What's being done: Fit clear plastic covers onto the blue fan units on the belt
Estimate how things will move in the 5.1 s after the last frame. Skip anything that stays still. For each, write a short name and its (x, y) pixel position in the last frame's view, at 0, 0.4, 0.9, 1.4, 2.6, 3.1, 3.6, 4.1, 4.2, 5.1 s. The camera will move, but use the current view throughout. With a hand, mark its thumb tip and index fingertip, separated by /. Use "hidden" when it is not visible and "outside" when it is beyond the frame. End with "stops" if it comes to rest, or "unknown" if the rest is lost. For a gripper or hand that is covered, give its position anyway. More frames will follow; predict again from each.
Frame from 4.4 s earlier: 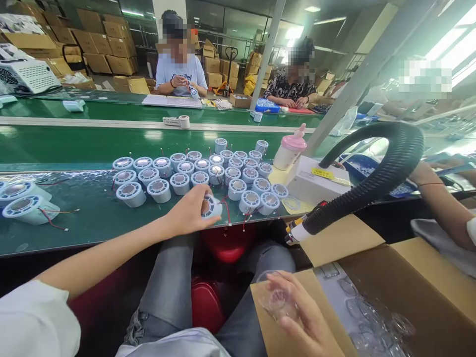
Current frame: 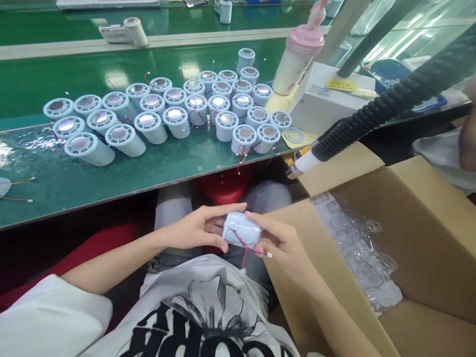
blue fan unit: (241, 231) (254, 227) (265, 205) (274, 178) hidden (213, 51) stops
blue fan unit: (177, 121) (177, 121) (177, 121) (177, 121) (177, 121) (168, 123) (191, 164) (216, 232) (221, 223) (240, 220)
clear plastic cover: (244, 232) (257, 229) (269, 206) (279, 178) hidden (215, 51) stops
clear plastic cover: hidden hidden hidden hidden hidden hidden (334, 207) (245, 217) (249, 223) (246, 223)
left hand: (230, 253)/(248, 206) (236, 242)/(259, 202) (258, 220)/(264, 190) (275, 179)/(266, 173) unknown
right hand: (251, 243)/(243, 215) (256, 254)/(269, 208) (275, 218)/(275, 194) (290, 172)/(278, 173) (347, 207)/(351, 207) unknown

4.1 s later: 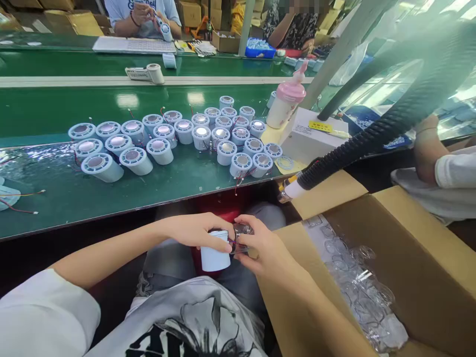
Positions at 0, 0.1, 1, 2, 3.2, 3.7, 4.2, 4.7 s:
blue fan unit: (215, 252) (219, 243) (239, 241) (240, 248) (223, 226) (209, 234) (217, 236) (219, 244)
clear plastic cover: (242, 238) (246, 244) (243, 244) (243, 248) (436, 353) hidden hidden hidden
clear plastic cover: hidden hidden hidden hidden hidden hidden (364, 253) (245, 227)
left hand: (234, 255)/(233, 252) (232, 246)/(236, 239) (234, 261)/(245, 222) (228, 272)/(248, 226) (248, 224)/(254, 225) (236, 219)/(238, 221) (229, 213)/(229, 222) (234, 236)/(234, 238)
right hand: (238, 252)/(233, 249) (237, 254)/(240, 255) (247, 266)/(246, 231) (255, 238)/(252, 235) (430, 348)/(426, 338) (336, 257)/(341, 256) (368, 233)/(351, 241) (238, 240)/(234, 226)

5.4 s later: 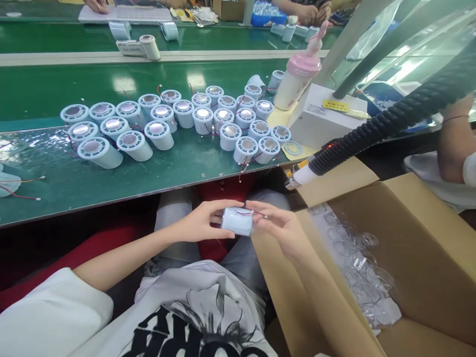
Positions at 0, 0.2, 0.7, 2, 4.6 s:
blue fan unit: (237, 221) (236, 221) (237, 231) (239, 235) (37, 177)
blue fan unit: (159, 134) (159, 134) (159, 134) (159, 134) (188, 159)
clear plastic cover: (242, 222) (242, 223) (244, 232) (245, 237) (42, 179)
left hand: (236, 238)/(244, 206) (233, 233)/(241, 204) (229, 256)/(247, 210) (225, 258)/(248, 215) (181, 156)/(183, 153)
right hand: (252, 222)/(251, 221) (246, 240)/(244, 218) (248, 247)/(249, 220) (253, 211)/(234, 236) unknown

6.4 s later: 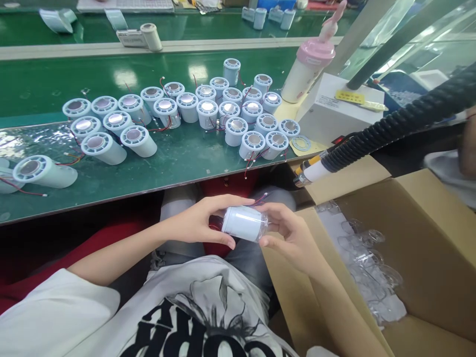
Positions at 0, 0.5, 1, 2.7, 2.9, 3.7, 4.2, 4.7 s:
blue fan unit: (242, 223) (244, 224) (245, 226) hidden hidden (213, 61) stops
blue fan unit: (138, 141) (138, 141) (138, 141) hidden hidden (161, 154) (228, 214) (240, 218)
clear plastic cover: (249, 224) (250, 225) (251, 227) hidden hidden (213, 63) stops
clear plastic cover: hidden hidden hidden hidden hidden (313, 217) (251, 217) (246, 219)
right hand: (258, 240)/(258, 212) (263, 219)/(258, 213) (264, 203)/(249, 225) (391, 229)/(388, 230) unknown

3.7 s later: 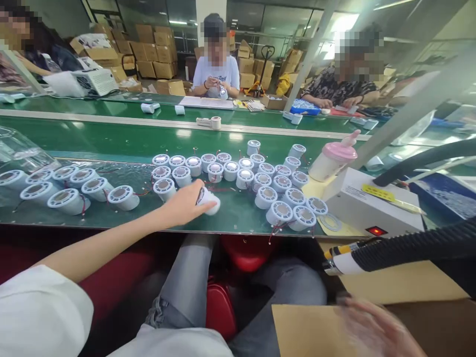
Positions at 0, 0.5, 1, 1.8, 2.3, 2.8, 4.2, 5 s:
blue fan unit: (208, 201) (261, 279) (272, 287) (280, 294) (313, 278) (326, 277) (329, 270) (311, 313)
clear plastic cover: (356, 319) (279, 290) (274, 291) (282, 298) (310, 283) (314, 276) (320, 270) (304, 316)
left hand: (217, 202)/(208, 195) (266, 280)/(270, 276) (265, 315)/(284, 276) (266, 319)/(288, 272) (299, 288)/(305, 256) (303, 285)/(315, 257) (305, 275)/(318, 252) (274, 329)/(311, 291)
right hand: (357, 320)/(334, 286) (272, 299)/(273, 298) (290, 285)/(292, 306) (286, 322)/(290, 289) (316, 302)/(322, 284) (310, 298)/(323, 283) (321, 289)/(329, 273) (323, 335)/(316, 304)

